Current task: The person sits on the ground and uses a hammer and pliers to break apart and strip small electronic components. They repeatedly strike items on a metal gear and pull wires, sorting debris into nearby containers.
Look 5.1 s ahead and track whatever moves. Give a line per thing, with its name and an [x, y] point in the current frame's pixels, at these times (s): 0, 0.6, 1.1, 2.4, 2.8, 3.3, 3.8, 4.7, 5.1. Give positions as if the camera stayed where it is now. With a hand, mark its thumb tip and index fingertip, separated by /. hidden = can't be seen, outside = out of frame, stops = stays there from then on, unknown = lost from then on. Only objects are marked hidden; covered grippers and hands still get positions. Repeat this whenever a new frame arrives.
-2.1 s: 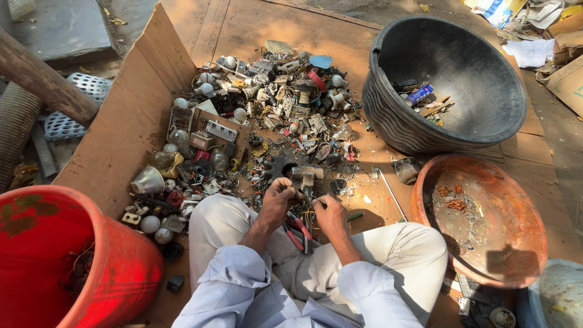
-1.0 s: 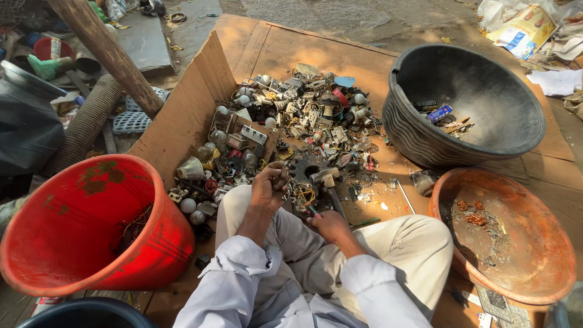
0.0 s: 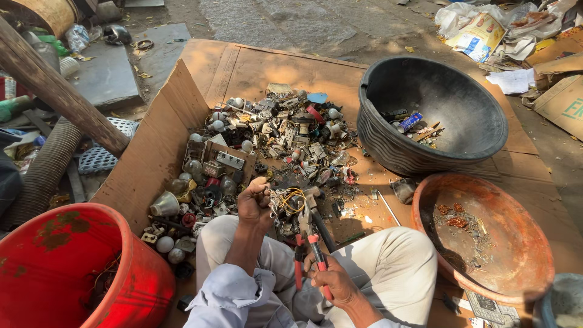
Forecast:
red-handled pliers: [307, 240] [315, 229] [315, 231] [297, 233] stops
tangled bundle of wires: [285, 200] [298, 215] [299, 211] [301, 206] [277, 197] [294, 192] [306, 204] [290, 208] [286, 205]
left hand: [262, 184]/[258, 184] [301, 216]/[299, 212] [300, 215]/[303, 211] [302, 210]/[306, 202] [286, 202]/[279, 194] [301, 205]/[298, 197] [307, 214]/[304, 199] [290, 197]/[293, 208] [282, 193]/[282, 195]
right hand: [317, 280]/[310, 268] [320, 263]/[312, 254] [316, 246]/[312, 239] [319, 214]/[315, 212] [382, 209]/[380, 198] [334, 172]/[334, 168] [322, 210]/[320, 207] [320, 212]/[316, 215] [327, 217]/[322, 217]

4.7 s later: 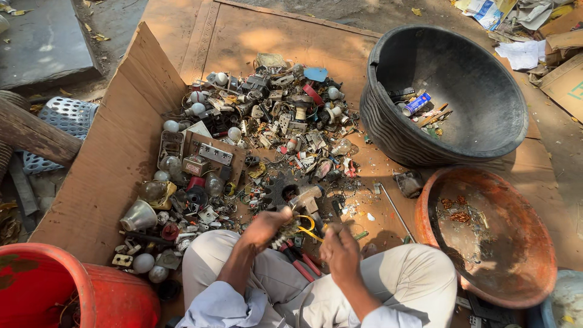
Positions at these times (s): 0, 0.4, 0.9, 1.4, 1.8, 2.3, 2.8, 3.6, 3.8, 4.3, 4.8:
red-handled pliers: [297, 256] [297, 256] [297, 256] [297, 256] [293, 248] [306, 240] [313, 238] [327, 258] [300, 263] stops
tangled bundle of wires: [291, 225] [285, 219] [286, 207] [272, 200] [268, 201] [282, 208] [294, 217] [256, 203] [270, 212] [243, 201] [272, 213]
left hand: [290, 211]/[293, 222] [280, 205]/[280, 207] [281, 200]/[283, 202] [265, 192]/[268, 189] [259, 191]/[262, 188] [277, 205]/[282, 203] [293, 217]/[295, 212] [242, 190]/[245, 186] [259, 195]/[262, 192] [228, 185]/[239, 194] [252, 186]/[263, 194]
right hand: [328, 231]/[323, 234] [336, 237]/[329, 235] [376, 195]/[376, 191] [305, 241]/[310, 237] [302, 258]/[313, 258] [320, 266]/[304, 242] [307, 259]/[306, 246] [320, 264]/[319, 257] [296, 266]/[305, 262] [373, 233]/[364, 235] [322, 207]/[321, 198]

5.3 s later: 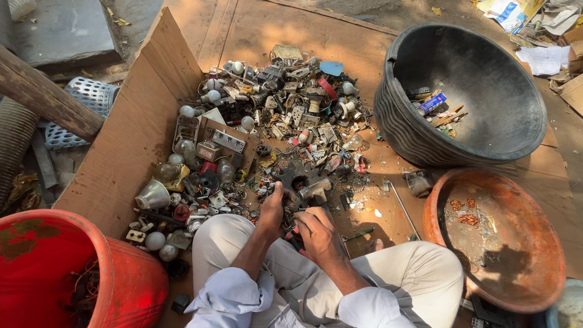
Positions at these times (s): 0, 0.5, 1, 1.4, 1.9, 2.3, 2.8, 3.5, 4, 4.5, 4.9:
tangled bundle of wires: [291, 208] [298, 214] [311, 223] [316, 217] [322, 216] [322, 218] [313, 217] [309, 215] [308, 212] [303, 219] [299, 221]
left hand: [277, 184]/[293, 199] [292, 189]/[295, 203] [304, 204]/[304, 198] [310, 217]/[311, 219] [310, 222]/[311, 215] [313, 222]/[314, 220] [299, 209]/[304, 208] [292, 199]/[294, 201] [297, 203]/[299, 208] [275, 196]/[274, 199] [267, 193]/[267, 195]
right hand: [297, 222]/[296, 212] [310, 221]/[309, 218] [326, 221]/[321, 221] [331, 215]/[325, 215] [339, 212]/[335, 207] [334, 213]/[329, 205] [324, 220]/[329, 208] [326, 216]/[324, 210] [319, 212]/[318, 203] [310, 219]/[305, 222] [305, 220]/[302, 219]

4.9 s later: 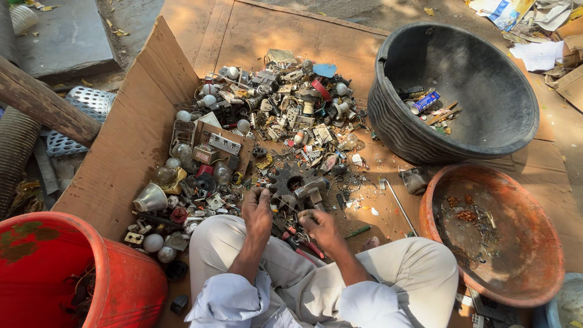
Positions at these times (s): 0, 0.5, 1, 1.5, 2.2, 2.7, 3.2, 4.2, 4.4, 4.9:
tangled bundle of wires: [297, 217] [308, 217] [289, 221] [290, 230] [311, 206] [315, 204] [314, 207] [308, 215] [312, 215] [296, 216]
left hand: [265, 191]/[265, 193] [311, 224]/[313, 217] [282, 193]/[278, 201] [286, 197]/[280, 204] [280, 201]/[279, 208] [306, 210]/[309, 213] [304, 207]/[305, 206] [301, 218]/[298, 214] [307, 214]/[307, 216] [296, 206]/[300, 208]
right hand: [302, 216]/[299, 216] [318, 208]/[312, 217] [296, 226]/[291, 230] [297, 233]/[294, 245] [315, 205]/[312, 199] [319, 199]/[314, 195] [323, 203]/[323, 198] [312, 212]/[313, 205] [317, 209]/[320, 202] [300, 247]/[305, 238]

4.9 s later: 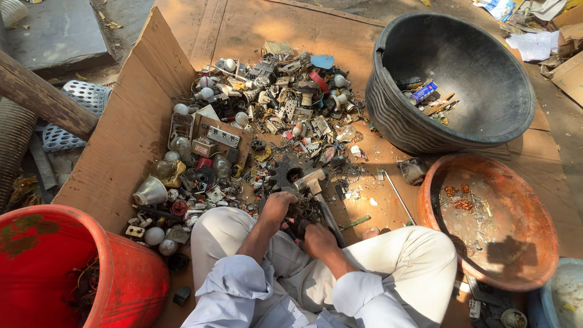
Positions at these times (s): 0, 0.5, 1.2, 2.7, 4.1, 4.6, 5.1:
red-handled pliers: [299, 231] [324, 243] [303, 235] [310, 233] [311, 271] [321, 266] [321, 266]
tangled bundle of wires: [293, 210] [288, 206] [290, 209] [295, 207] [256, 190] [312, 211] [323, 239]
left hand: [293, 200]/[297, 202] [285, 194]/[291, 196] [287, 198]/[291, 199] [295, 205]/[296, 210] [252, 162]/[253, 167] [321, 178]/[317, 182] [237, 171]/[234, 174]
right hand: [297, 241]/[302, 231] [334, 263]/[333, 252] [317, 272]/[317, 262] [305, 248]/[301, 253] [326, 308]/[308, 285] [290, 231]/[292, 227] [325, 221]/[314, 225]

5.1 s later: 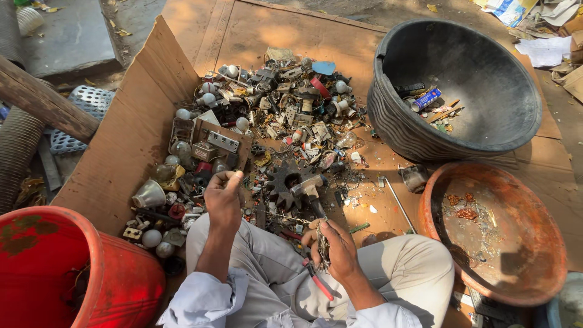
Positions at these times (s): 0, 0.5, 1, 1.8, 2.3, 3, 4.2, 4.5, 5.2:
tangled bundle of wires: [322, 242] [322, 238] [310, 229] [304, 223] [304, 203] [311, 197] [328, 218] [311, 196] [284, 264]
left hand: [237, 173]/[234, 176] [282, 213]/[281, 202] [296, 218]/[292, 218] [293, 214]/[287, 217] [264, 195]/[256, 199] [269, 183]/[261, 190] [189, 173]/[188, 174] [222, 204]/[224, 202] [293, 270]/[292, 268]
right hand: [324, 224]/[313, 228] [326, 221]/[317, 223] [308, 233]/[306, 228] [323, 224]/[317, 221] [354, 207]/[349, 210] [365, 201]/[361, 205] [330, 219]/[334, 214] [316, 205]/[315, 193] [251, 211]/[245, 200]

